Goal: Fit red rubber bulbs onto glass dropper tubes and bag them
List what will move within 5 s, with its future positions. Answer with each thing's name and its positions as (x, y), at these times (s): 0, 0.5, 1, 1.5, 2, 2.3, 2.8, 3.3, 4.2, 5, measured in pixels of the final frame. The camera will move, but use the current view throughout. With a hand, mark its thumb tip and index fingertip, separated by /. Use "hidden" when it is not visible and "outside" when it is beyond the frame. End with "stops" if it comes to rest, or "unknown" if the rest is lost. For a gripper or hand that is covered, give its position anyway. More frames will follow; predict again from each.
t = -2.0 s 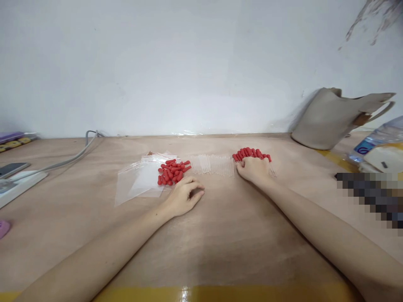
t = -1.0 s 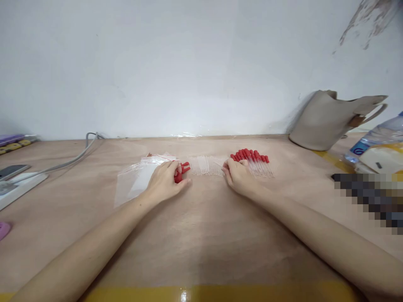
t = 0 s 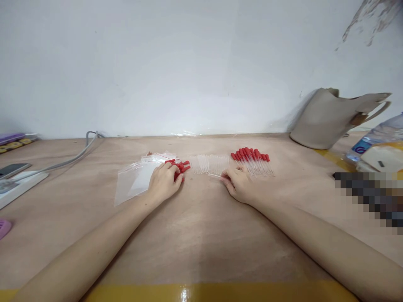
clear glass dropper tube: (218, 176) (215, 178) (213, 182) (213, 187) (213, 184) (214, 187) (213, 186) (239, 156) hidden hidden
red rubber bulb: hidden (198, 180) (199, 182) (203, 190) (201, 185) (202, 188) (200, 187) (234, 150) hidden hidden
left hand: (182, 174)/(179, 176) (199, 181)/(200, 180) (203, 183)/(204, 184) (206, 191)/(207, 191) (205, 188)/(207, 186) (207, 191)/(208, 188) (206, 190)/(207, 185) (206, 192)/(210, 186) (206, 192)/(210, 189) (184, 168)/(183, 164)
right hand: (223, 178)/(224, 180) (222, 181)/(216, 179) (219, 184)/(214, 183) (220, 186)/(215, 189) (219, 185)/(217, 187) (218, 188)/(216, 190) (216, 188)/(214, 189) (239, 159)/(241, 166) (231, 162)/(235, 167) (229, 163)/(230, 164)

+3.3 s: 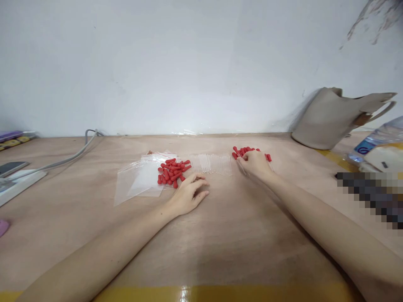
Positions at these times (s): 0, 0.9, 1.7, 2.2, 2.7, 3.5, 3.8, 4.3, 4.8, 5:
clear glass dropper tube: hidden hidden hidden (223, 170) (221, 171) (212, 183) (213, 186) (213, 183) (214, 186) (214, 188)
red rubber bulb: hidden hidden hidden hidden (196, 175) (197, 181) (198, 185) (199, 184) (200, 187) (200, 188)
left hand: (207, 192)/(211, 186) (207, 192)/(211, 189) (185, 167)/(184, 163) (185, 162)/(183, 165) (194, 177)/(198, 173) (202, 184)/(199, 181) (203, 187)/(205, 189) (205, 188)/(206, 184) (206, 190)/(207, 187) (207, 191)/(209, 189)
right hand: (240, 158)/(243, 166) (232, 162)/(236, 167) (230, 162)/(232, 164) (229, 173)/(229, 174) (228, 177)/(222, 172) (219, 187)/(216, 187) (218, 188)/(214, 188) (220, 185)/(216, 185) (219, 187)/(215, 189) (218, 188)/(215, 190)

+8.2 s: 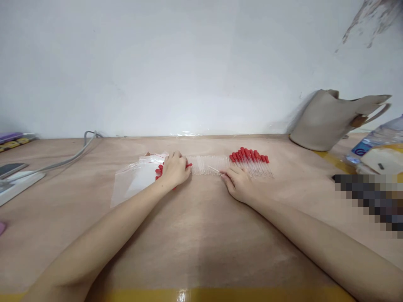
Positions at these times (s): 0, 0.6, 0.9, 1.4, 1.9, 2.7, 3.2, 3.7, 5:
clear glass dropper tube: (216, 170) (212, 179) (210, 182) (211, 187) (212, 185) (211, 188) (211, 185) (242, 156) hidden
red rubber bulb: hidden (197, 181) (197, 182) (200, 188) (198, 185) (197, 189) (197, 187) (237, 148) hidden
left hand: (191, 166)/(187, 168) (201, 185)/(202, 180) (201, 184)/(202, 183) (203, 191)/(206, 192) (204, 190)/(204, 185) (205, 192)/(204, 189) (205, 191)/(204, 186) (204, 190)/(205, 182) (204, 189)/(205, 187)
right hand: (224, 175)/(220, 174) (221, 184)/(211, 180) (218, 186)/(212, 184) (218, 188)/(213, 189) (219, 186)/(218, 188) (214, 188)/(213, 191) (212, 186)/(214, 193) (243, 158)/(244, 166) (228, 165)/(230, 166)

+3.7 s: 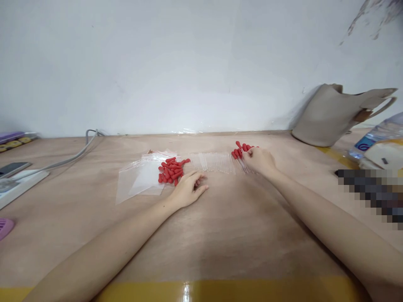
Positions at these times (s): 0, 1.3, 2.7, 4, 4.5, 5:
clear glass dropper tube: hidden hidden (216, 172) (214, 180) (215, 185) (213, 185)
right hand: (245, 155)/(246, 163) (231, 162)/(232, 163) (222, 179)/(220, 179) (220, 182)/(217, 182) (220, 185)/(218, 188) (216, 185)/(215, 188)

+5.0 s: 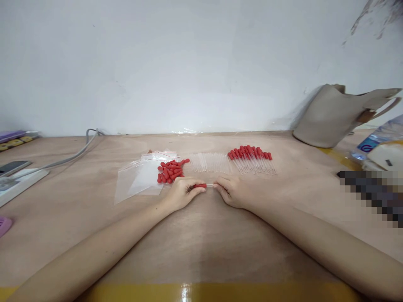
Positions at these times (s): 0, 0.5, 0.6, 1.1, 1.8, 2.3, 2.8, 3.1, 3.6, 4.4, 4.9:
clear glass dropper tube: (213, 185) (213, 186) (212, 186) (246, 149) hidden hidden hidden hidden hidden hidden hidden
red rubber bulb: (201, 185) (201, 187) (200, 187) (239, 142) hidden hidden hidden hidden hidden hidden hidden
red rubber bulb: (186, 161) (186, 161) (186, 161) (186, 161) (186, 161) (186, 161) (186, 157) (186, 155) (176, 149) (199, 180) (199, 181)
left hand: (205, 188)/(208, 186) (205, 189)/(207, 186) (205, 189)/(207, 185) (205, 187)/(207, 183) (205, 187)/(206, 188) (205, 187)/(206, 188) (189, 160)/(188, 156) (188, 161)/(188, 158) (178, 144)/(175, 145) (202, 185)/(195, 185) (203, 185)/(197, 183)
right hand: (215, 186)/(214, 189) (214, 185)/(216, 191) (214, 185)/(217, 191) (246, 153)/(248, 160) (231, 160)/(234, 164) (227, 160)/(229, 161) (222, 180)/(217, 180) (223, 179)/(218, 179) (224, 178)/(221, 180) (222, 181)/(218, 180) (219, 184)/(215, 182)

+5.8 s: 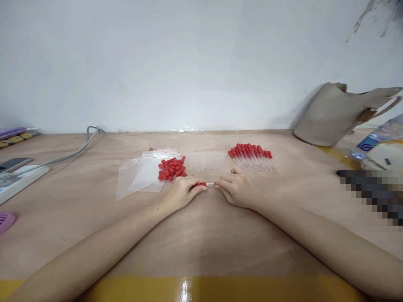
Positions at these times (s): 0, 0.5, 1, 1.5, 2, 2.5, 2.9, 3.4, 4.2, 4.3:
clear glass dropper tube: (213, 184) (213, 183) (212, 185) (221, 174) hidden hidden hidden hidden hidden hidden
red rubber bulb: (201, 184) (199, 184) (198, 186) (208, 173) hidden hidden hidden hidden hidden hidden
clear glass dropper tube: hidden hidden hidden hidden hidden hidden hidden (221, 156) (217, 177) (215, 179)
left hand: (206, 187)/(208, 187) (205, 187)/(206, 185) (206, 188)/(207, 187) (205, 186)/(205, 170) (205, 186)/(207, 179) (204, 186)/(206, 182) (192, 174)/(190, 173) (185, 169)/(179, 171) (206, 190)/(207, 187) (205, 187)/(207, 187)
right hand: (218, 185)/(216, 186) (220, 183)/(217, 186) (214, 186)/(216, 191) (225, 174)/(226, 179) (241, 155)/(244, 162) (228, 158)/(231, 162) (227, 160)/(227, 162) (223, 159)/(226, 162) (222, 180)/(217, 178) (221, 183)/(217, 181)

